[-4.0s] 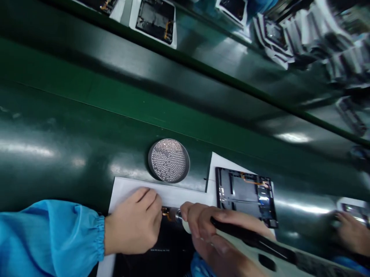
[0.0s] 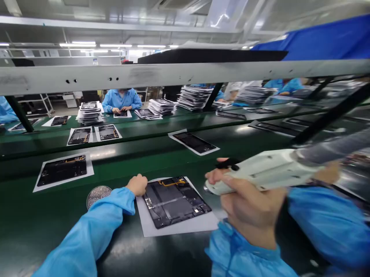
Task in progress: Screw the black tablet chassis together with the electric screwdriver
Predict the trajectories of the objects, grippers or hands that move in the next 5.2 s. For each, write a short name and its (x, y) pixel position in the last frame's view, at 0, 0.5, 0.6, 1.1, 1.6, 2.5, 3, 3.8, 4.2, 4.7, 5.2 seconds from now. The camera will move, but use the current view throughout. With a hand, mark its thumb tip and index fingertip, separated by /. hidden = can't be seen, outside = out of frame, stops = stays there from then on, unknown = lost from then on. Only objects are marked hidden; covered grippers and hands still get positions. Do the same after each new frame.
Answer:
white electric screwdriver: (260, 172) (175, 180) (164, 181) (114, 174) (119, 173) (138, 190) (145, 195) (149, 190) (155, 192) stops
black tablet chassis on white sheet: (175, 201) (116, 255) (115, 253) (114, 237) (122, 236) (137, 257) (146, 260) (151, 259) (157, 262) (162, 269) (162, 271)
left hand: (150, 190)/(147, 184) (77, 242)/(85, 244) (76, 242)/(84, 240) (101, 230)/(99, 234) (110, 228)/(110, 229) (126, 227)/(128, 227) (143, 224)/(142, 224) (145, 223)/(142, 231) (150, 227)/(148, 233) (154, 234)/(152, 234) (154, 234)/(152, 235)

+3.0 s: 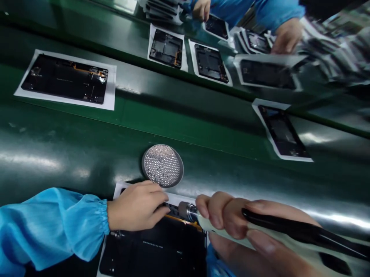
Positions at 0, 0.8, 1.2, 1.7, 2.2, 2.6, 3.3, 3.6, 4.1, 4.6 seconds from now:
white electric screwdriver: (295, 248) (340, 253) (329, 251) (306, 241) (298, 239) (298, 242) (312, 146) (300, 144) (298, 147) (330, 247)
black tablet chassis on white sheet: (155, 245) (173, 249) (177, 251) (176, 254) (173, 257) (173, 258) (192, 230) (190, 229) (189, 229) (178, 254)
left hand: (168, 209)/(165, 206) (173, 209)/(162, 213) (178, 218)/(168, 217) (179, 226)/(171, 219) (178, 226)/(171, 219) (180, 226)/(170, 221) (181, 227)/(181, 211) (182, 227)/(183, 211) (181, 226)/(182, 211) (179, 220)/(176, 212)
right hand: (249, 224)/(252, 240) (251, 227)/(263, 210) (244, 226)/(259, 210) (237, 224)/(247, 207) (230, 223)/(241, 207) (221, 217)/(232, 214) (229, 141)/(237, 135) (226, 140)/(233, 132) (230, 141)/(235, 135) (245, 223)/(253, 205)

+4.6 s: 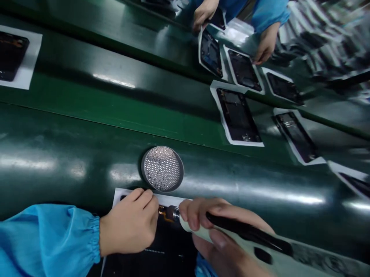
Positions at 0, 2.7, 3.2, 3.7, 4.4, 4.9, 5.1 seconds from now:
white electric screwdriver: (275, 252) (366, 181) hidden hidden (241, 149) (251, 150) (290, 169)
black tablet chassis on white sheet: (155, 250) (109, 91) stops
black tablet chassis on white sheet: (239, 115) (241, 91) (279, 145) (181, 202) (178, 192) (186, 193) (187, 200)
left hand: (158, 217)/(156, 208) (197, 113)/(192, 108) (208, 136)/(201, 133) (135, 189)/(142, 188) (164, 186)/(160, 187) (171, 186)/(167, 187) (171, 187)/(169, 188)
right hand: (210, 227)/(216, 212) (331, 156)/(334, 155) unknown

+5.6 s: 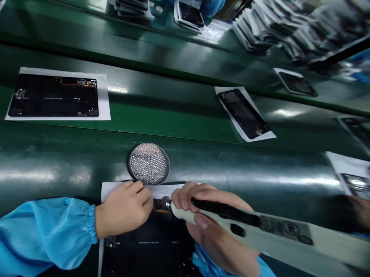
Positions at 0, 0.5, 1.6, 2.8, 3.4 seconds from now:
white electric screwdriver: (257, 229) (253, 221) (308, 157) (286, 146) outside
black tablet chassis on white sheet: (149, 242) (155, 243) (175, 231) (190, 226) (202, 237)
left hand: (150, 204)/(147, 203) (161, 213)/(153, 211) (182, 215)/(175, 207) (202, 217)/(194, 203) (209, 211)/(200, 207)
right hand: (195, 211)/(196, 198) (198, 207)/(201, 196) (235, 152)/(243, 145) (230, 142)/(234, 141) (297, 203)/(298, 190)

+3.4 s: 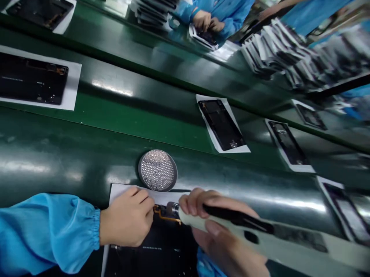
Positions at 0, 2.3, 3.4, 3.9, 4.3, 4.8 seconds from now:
white electric screwdriver: (266, 239) outside hidden hidden hidden (223, 150)
black tablet chassis on white sheet: (153, 246) hidden (102, 95) stops
black tablet chassis on white sheet: (221, 124) (221, 124) hidden hidden (156, 194) (161, 197)
right hand: (210, 216)/(211, 201) outside unknown

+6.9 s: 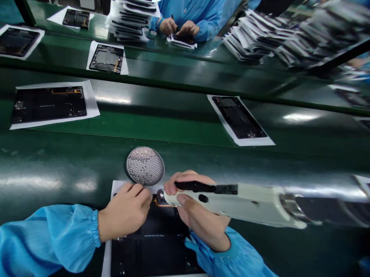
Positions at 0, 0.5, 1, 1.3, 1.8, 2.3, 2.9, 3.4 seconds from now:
white electric screwdriver: (236, 199) (235, 203) (249, 164) (257, 144) (232, 139) (229, 140) (254, 186) (235, 196)
black tablet chassis on white sheet: (151, 237) (160, 239) (167, 235) (178, 226) (180, 219) (179, 219) (177, 230) (175, 233)
left hand: (150, 205)/(148, 200) (159, 211)/(156, 204) (165, 212)/(166, 201) (171, 212)/(172, 198) (172, 215)/(173, 198) (172, 216)/(173, 199) (170, 216)/(169, 201) (171, 217)/(169, 204)

